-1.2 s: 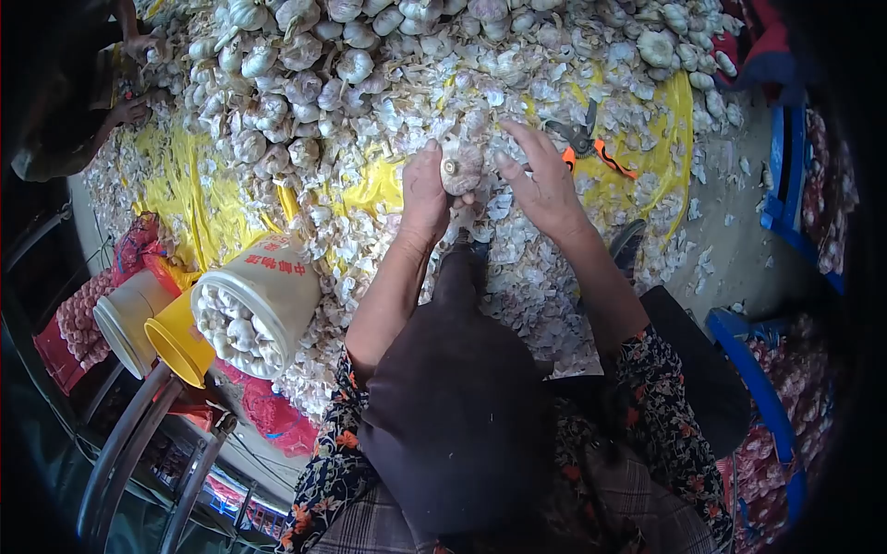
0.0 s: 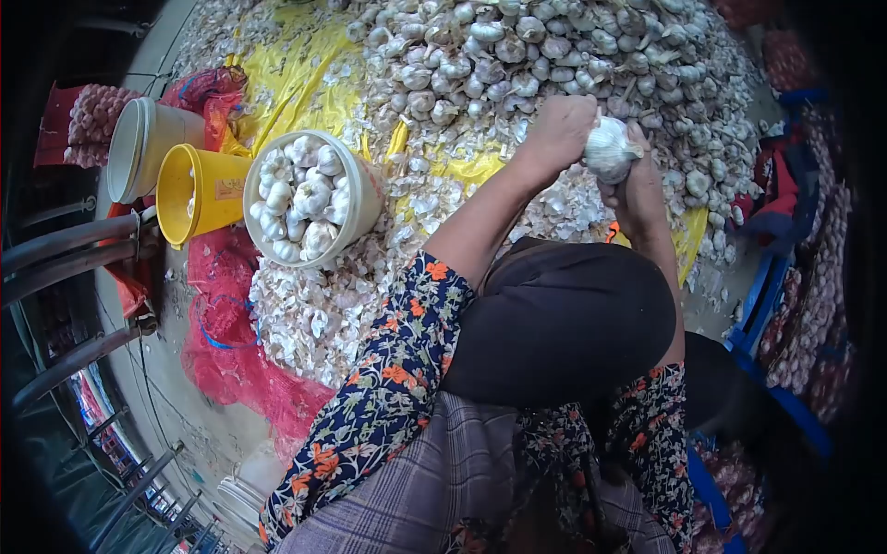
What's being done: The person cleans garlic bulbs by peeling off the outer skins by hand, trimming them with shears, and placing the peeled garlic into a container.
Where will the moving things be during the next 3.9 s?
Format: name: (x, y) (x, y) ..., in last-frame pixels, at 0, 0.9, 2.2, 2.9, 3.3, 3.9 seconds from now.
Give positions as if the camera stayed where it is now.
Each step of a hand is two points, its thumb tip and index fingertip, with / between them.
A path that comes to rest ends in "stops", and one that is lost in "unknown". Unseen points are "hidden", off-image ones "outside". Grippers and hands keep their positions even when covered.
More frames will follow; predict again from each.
garlic bulb: (610, 148) (595, 167) (590, 168) (575, 156) (567, 155) (548, 156)
left hand: (602, 110)/(596, 129) (584, 123)/(582, 145) (552, 138)/(542, 119) (580, 151)/(583, 144) (536, 127)/(563, 157) (534, 133)/(547, 142)
right hand: (639, 128)/(607, 134) (582, 172)/(610, 133) (618, 159)/(580, 162) (590, 151)/(589, 134) (560, 157)/(570, 135) (527, 174)/(555, 130)

